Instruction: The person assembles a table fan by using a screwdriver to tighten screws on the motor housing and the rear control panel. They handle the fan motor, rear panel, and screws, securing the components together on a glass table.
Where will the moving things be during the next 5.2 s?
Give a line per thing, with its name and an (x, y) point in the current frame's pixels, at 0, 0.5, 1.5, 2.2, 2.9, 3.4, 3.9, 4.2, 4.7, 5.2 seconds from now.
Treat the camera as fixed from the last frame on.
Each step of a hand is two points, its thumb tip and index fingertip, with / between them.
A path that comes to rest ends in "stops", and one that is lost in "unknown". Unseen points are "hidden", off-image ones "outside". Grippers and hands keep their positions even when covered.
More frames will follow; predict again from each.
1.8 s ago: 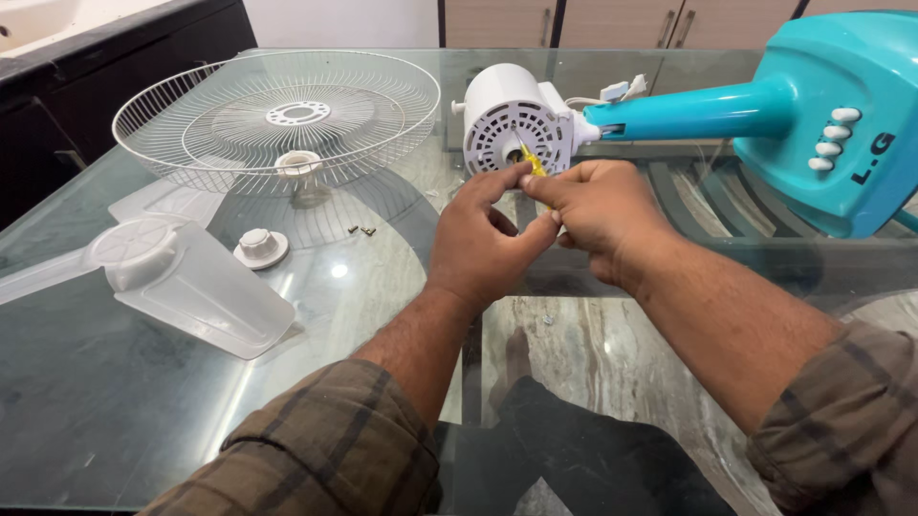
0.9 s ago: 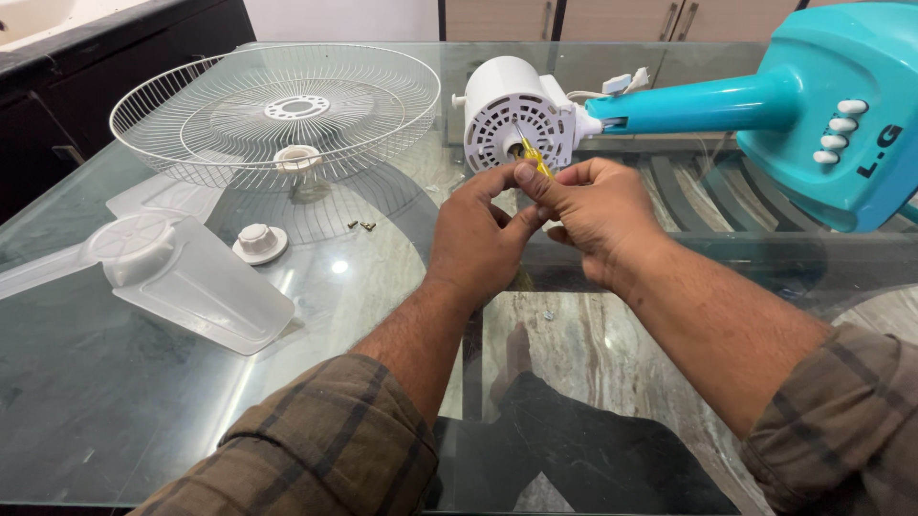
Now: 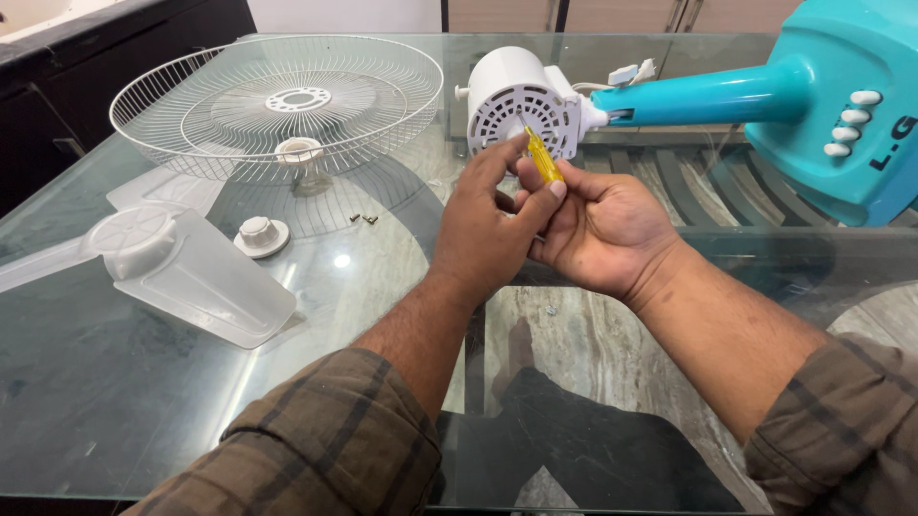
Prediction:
left hand: (559, 186)/(525, 127) (560, 222)/(542, 158) (553, 219)/(525, 160) (554, 216)/(529, 162) (547, 219)/(525, 162) (543, 209)/(532, 163) (555, 192)/(538, 149) (540, 181)/(529, 145) (559, 203)/(534, 130) (554, 206)/(545, 147)
right hand: (566, 164)/(524, 158) (556, 163)/(529, 169) (533, 171)/(532, 195) (558, 147)/(545, 175) (548, 136)/(550, 167) (537, 162)/(563, 147) (528, 171)/(560, 150) (565, 178)/(537, 156) (563, 164)/(540, 163) (550, 166)/(529, 178)

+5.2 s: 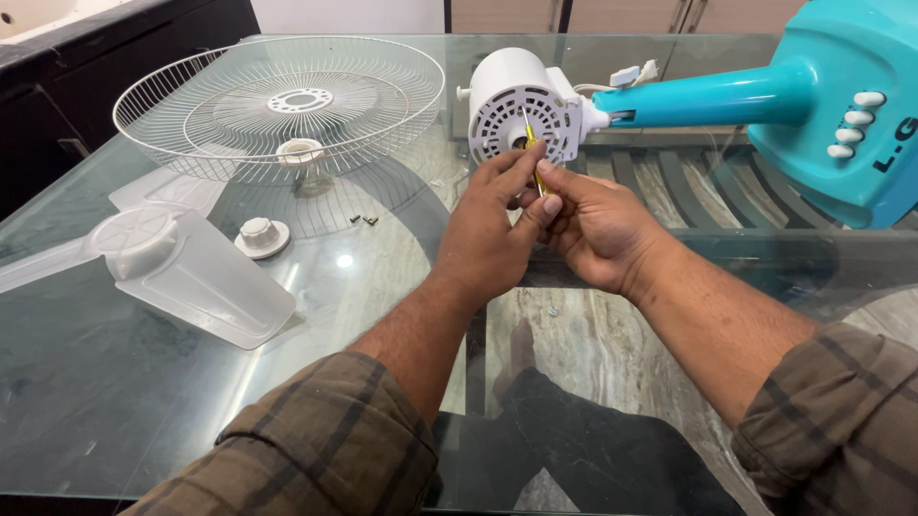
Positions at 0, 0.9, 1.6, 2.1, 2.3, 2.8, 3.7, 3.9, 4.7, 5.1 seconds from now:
left hand: (554, 204)/(545, 144) (565, 205)/(540, 145) (556, 208)/(536, 152) (562, 211)/(541, 153) (560, 210)/(536, 156) (559, 195)/(530, 146) (561, 216)/(530, 165) (564, 216)/(532, 167) (567, 221)/(523, 150) (547, 213)/(521, 159)
right hand: (550, 163)/(529, 176) (550, 159)/(527, 175) (558, 155)/(538, 177) (559, 157)/(537, 173) (549, 152)/(530, 168) (569, 149)/(524, 172) (547, 158)/(526, 172) (548, 159)/(530, 174) (532, 171)/(530, 171) (539, 169)/(536, 174)

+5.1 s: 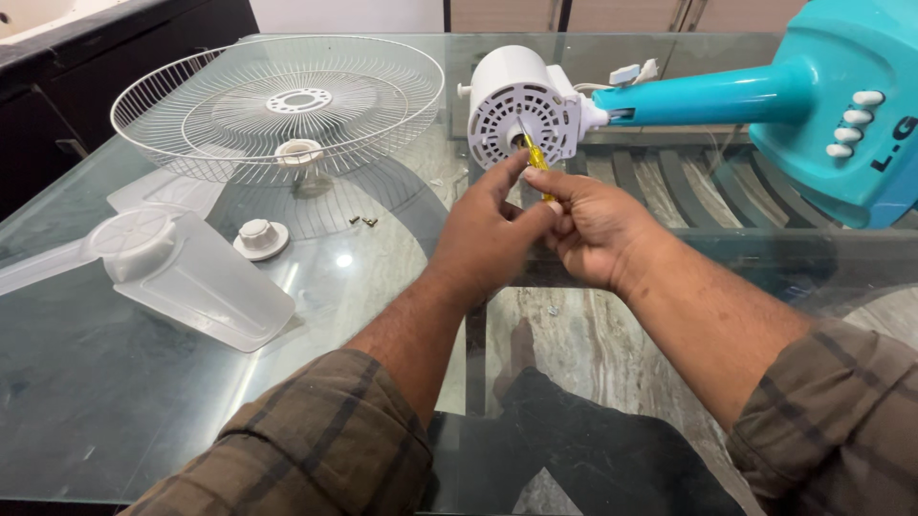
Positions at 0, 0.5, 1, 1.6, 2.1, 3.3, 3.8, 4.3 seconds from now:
yellow-handled screwdriver: (538, 161) (580, 161) (550, 168) (549, 171) (567, 180) (572, 188) (492, 163) (477, 145)
left hand: (545, 217)/(519, 162) (510, 153)/(534, 176) (528, 163)/(530, 185) (522, 168)/(528, 193) (529, 180)/(509, 160) (590, 232)/(556, 207) (511, 181)/(494, 193) (517, 190)/(477, 168)
right hand: (537, 172)/(535, 177) (575, 169)/(555, 167) (556, 170)/(539, 191) (555, 168)/(540, 192) (564, 175)/(553, 188) (593, 158)/(549, 163) (552, 192)/(559, 170) unknown

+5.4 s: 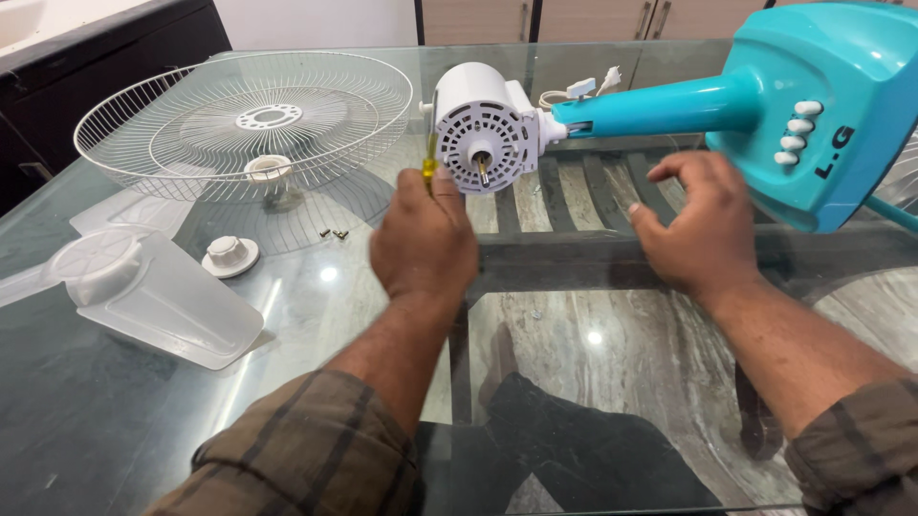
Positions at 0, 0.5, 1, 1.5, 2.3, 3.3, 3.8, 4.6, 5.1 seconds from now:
yellow-handled screwdriver: (429, 169) (366, 193) (367, 208) (368, 214) (370, 226) stops
teal table fan body with white motor: (680, 107) (680, 107) (680, 107) (680, 107) (677, 102) (690, 121) (694, 133) (703, 131) (706, 132)
left hand: (442, 174)/(429, 187) (395, 222)/(383, 209) (407, 226)/(379, 226) (410, 207)/(382, 200) (475, 151)/(480, 176) (494, 228)/(492, 257) (479, 215)/(437, 207) (518, 195)/(491, 131) (520, 194)/(491, 131)
right hand: (638, 204)/(662, 170) (622, 215)/(648, 187) (615, 226)/(636, 206) (620, 217)/(638, 212) (620, 209)/(633, 211) (615, 209)/(656, 150) (563, 177)/(592, 114) (558, 203)/(561, 135) (561, 195)/(566, 134)

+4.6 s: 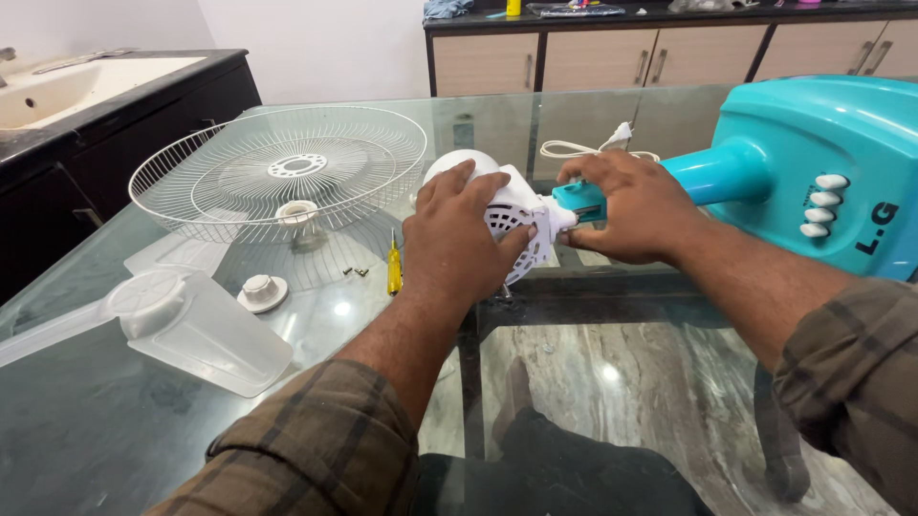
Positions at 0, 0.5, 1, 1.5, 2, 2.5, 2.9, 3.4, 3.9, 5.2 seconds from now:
left hand: (527, 236)/(502, 179) (529, 236)/(502, 179) (528, 236)/(499, 180) (525, 236)/(495, 181) (526, 239)/(496, 184) (526, 240)/(498, 185) (525, 237)/(497, 183) (527, 236)/(501, 182) (513, 254)/(467, 174) (513, 257)/(452, 164)
right hand: (566, 242)/(566, 180) (568, 236)/(571, 180) (596, 228)/(576, 169) (589, 240)/(588, 162) (590, 241)/(592, 162) (593, 245)/(595, 166) (560, 188)/(610, 165) (568, 181)/(604, 175) (560, 191)/(606, 180) (578, 187)/(563, 180)

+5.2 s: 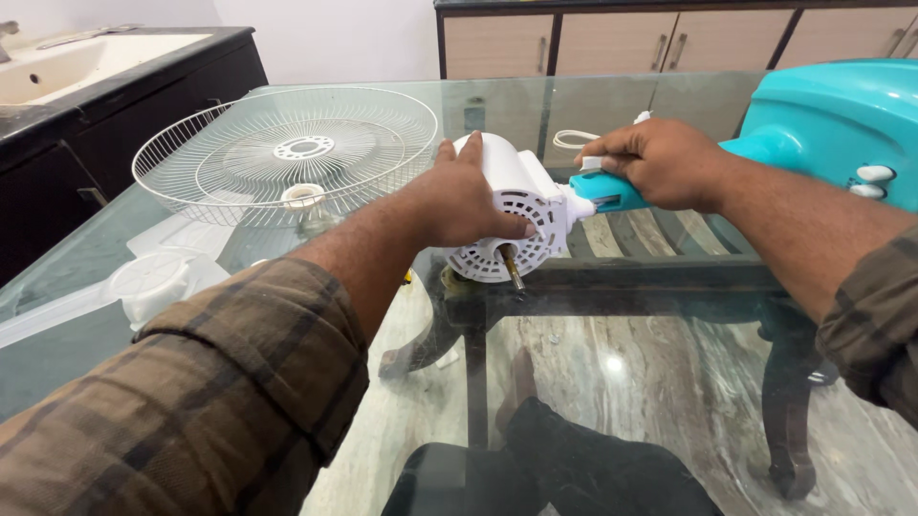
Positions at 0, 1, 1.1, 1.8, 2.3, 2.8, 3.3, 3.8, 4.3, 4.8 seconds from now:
teal table fan body with white motor: (721, 171) (720, 163) (719, 164) (718, 161) (732, 156) (725, 155) stops
left hand: (526, 236)/(464, 139) (526, 236)/(464, 142) (527, 237)/(467, 148) (528, 223)/(450, 146) (544, 270)/(437, 158) (549, 289)/(454, 158) (542, 283)/(459, 164) (544, 282)/(463, 166) stops
right hand: (596, 164)/(580, 158) (605, 162)/(587, 140) (604, 163)/(582, 152) (593, 166)/(593, 153) (618, 143)/(619, 142) (596, 179)/(599, 132) (581, 176)/(599, 154) (616, 146)/(611, 140) (610, 172)/(586, 150) (604, 155)/(595, 142)

